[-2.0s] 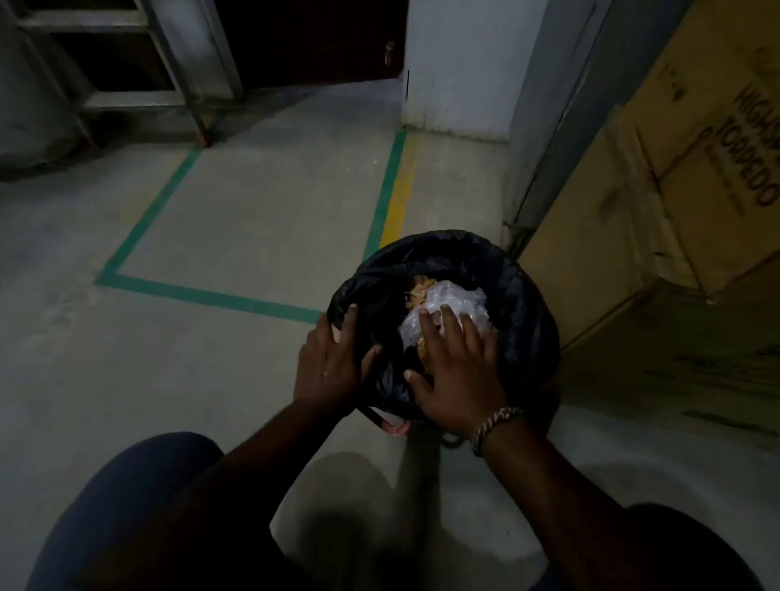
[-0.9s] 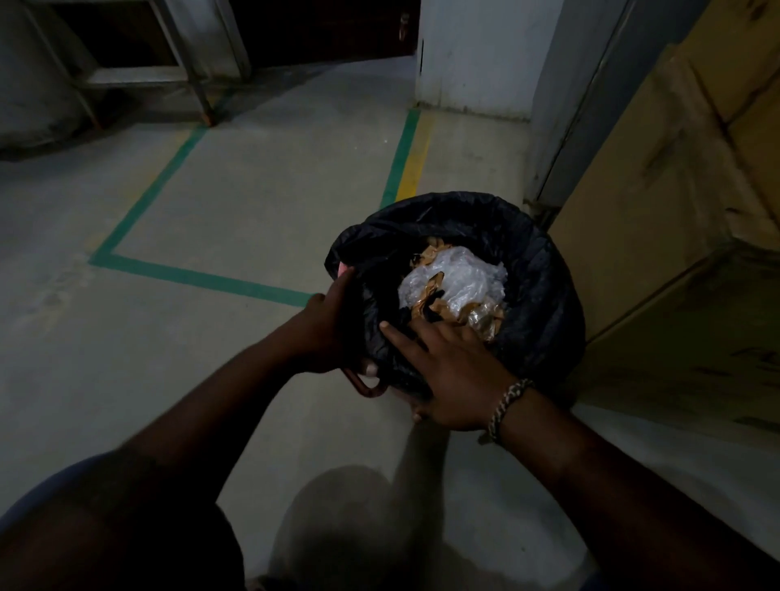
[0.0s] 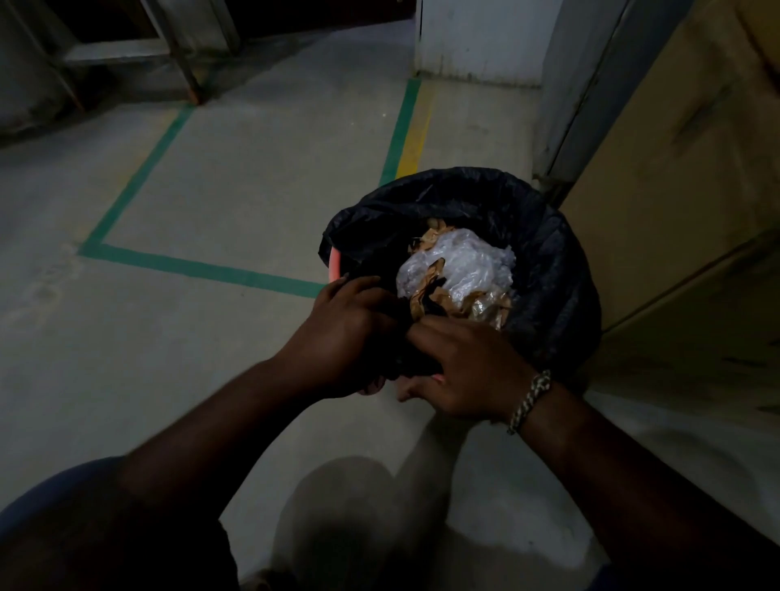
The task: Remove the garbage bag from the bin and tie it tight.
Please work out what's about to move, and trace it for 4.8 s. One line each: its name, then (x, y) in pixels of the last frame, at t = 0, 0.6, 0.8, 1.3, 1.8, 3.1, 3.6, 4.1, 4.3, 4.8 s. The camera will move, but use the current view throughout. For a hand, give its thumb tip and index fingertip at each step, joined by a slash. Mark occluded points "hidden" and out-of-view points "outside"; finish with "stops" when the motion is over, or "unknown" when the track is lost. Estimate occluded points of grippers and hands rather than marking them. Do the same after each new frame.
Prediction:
black garbage bag: (461, 274) (456, 274) (457, 269) (453, 266) (457, 266) (480, 270) (482, 275) (459, 286) stops
left hand: (397, 355)/(407, 332) (338, 302)/(342, 279) (369, 288)/(372, 262) (355, 300)/(362, 265) (401, 295)/(402, 272) (410, 267)/(431, 249) (449, 295)/(451, 224) (428, 280)/(435, 255) (426, 273)/(414, 209) (431, 269)/(440, 252)
right hand: (398, 383)/(415, 351) (449, 311)/(441, 305) (441, 311)/(424, 290) (448, 275)/(430, 272) (416, 299)/(398, 233) (441, 276)/(428, 211) (449, 270)/(426, 251) (476, 288)/(449, 269) (485, 259)/(467, 242) (443, 271)/(435, 211)

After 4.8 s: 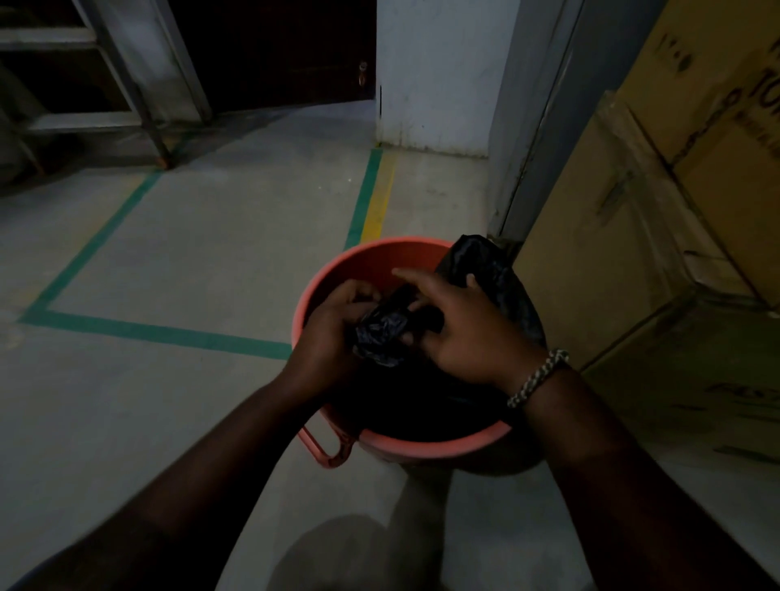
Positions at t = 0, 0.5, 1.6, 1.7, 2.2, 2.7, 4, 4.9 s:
left hand: (390, 335)/(398, 320) (423, 345)/(425, 293) (365, 277)/(379, 276) (399, 322)/(403, 277) (359, 298)/(367, 272) (391, 325)/(402, 299) (428, 344)/(422, 291) (431, 359)/(424, 335)
right hand: (403, 337)/(393, 280) (435, 319)/(421, 300) (456, 298)/(442, 285) (439, 304)/(424, 290) (456, 309)/(443, 296) (418, 328)/(423, 302) (435, 326)/(433, 332) (460, 270)/(461, 245)

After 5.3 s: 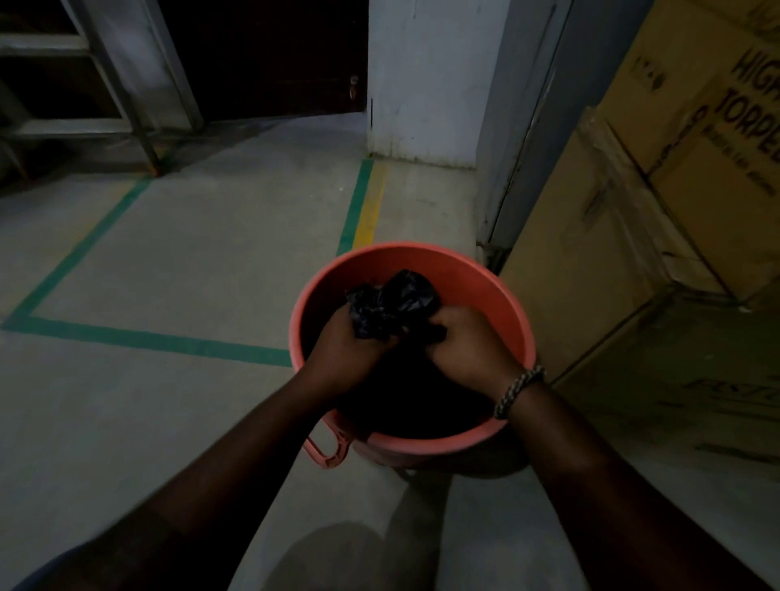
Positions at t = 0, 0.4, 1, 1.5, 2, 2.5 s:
black garbage bag: (402, 359) (395, 362) (402, 354) (419, 348) (425, 352) (413, 346)
left hand: (399, 335)/(401, 300) (385, 338)/(396, 305) (368, 321)/(372, 301) (397, 365)/(408, 318) (424, 331)/(414, 308) (397, 301)/(393, 285)
right hand: (428, 344)/(410, 344) (404, 355)/(393, 292) (439, 301)/(435, 278) (461, 279)/(455, 269) (442, 293)/(432, 278) (417, 304)/(439, 219)

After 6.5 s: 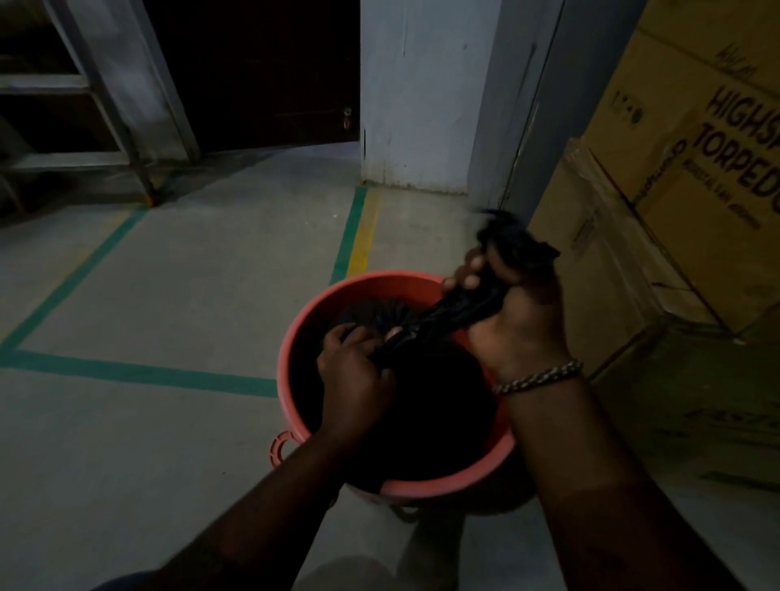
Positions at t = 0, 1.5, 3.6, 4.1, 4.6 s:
black garbage bag: (417, 372) (411, 375) hidden hidden (390, 383)
left hand: (381, 375)/(386, 352) (356, 370)/(358, 358) unknown
right hand: (480, 261)/(476, 255) (628, 255)/(618, 220) unknown

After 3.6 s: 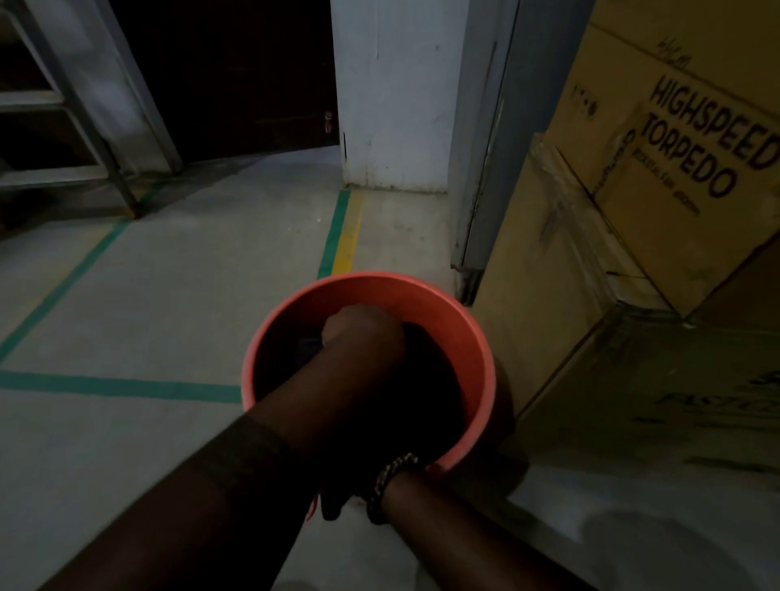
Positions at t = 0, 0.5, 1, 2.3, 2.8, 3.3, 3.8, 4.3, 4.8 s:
black garbage bag: hidden hidden (362, 384) (369, 397) (369, 400) (349, 389) (358, 390) (360, 395) (361, 400)

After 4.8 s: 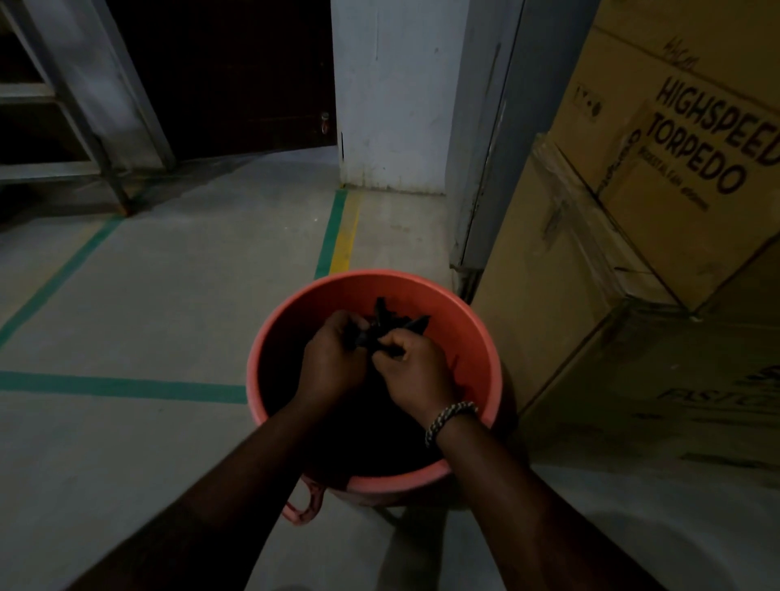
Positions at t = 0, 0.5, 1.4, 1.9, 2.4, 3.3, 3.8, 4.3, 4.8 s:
black garbage bag: (369, 396) (372, 393) (374, 405) (374, 406) (373, 406) (373, 401) (370, 401) (373, 398) (373, 374)
left hand: (360, 353)/(370, 332) (367, 353)/(354, 335) (364, 368)/(369, 343) (365, 360)/(357, 339) (357, 360)/(355, 348) (362, 378)/(371, 356) (345, 394)/(353, 354) (334, 383)/(337, 338) (345, 337)/(350, 290)
right hand: (374, 354)/(367, 349) (380, 351)/(374, 339) (389, 362)/(390, 358) (378, 347)/(387, 366) (377, 363)/(380, 348) (389, 359)/(387, 349) (405, 437)/(406, 342) (416, 386)/(403, 364) (425, 342)/(416, 307)

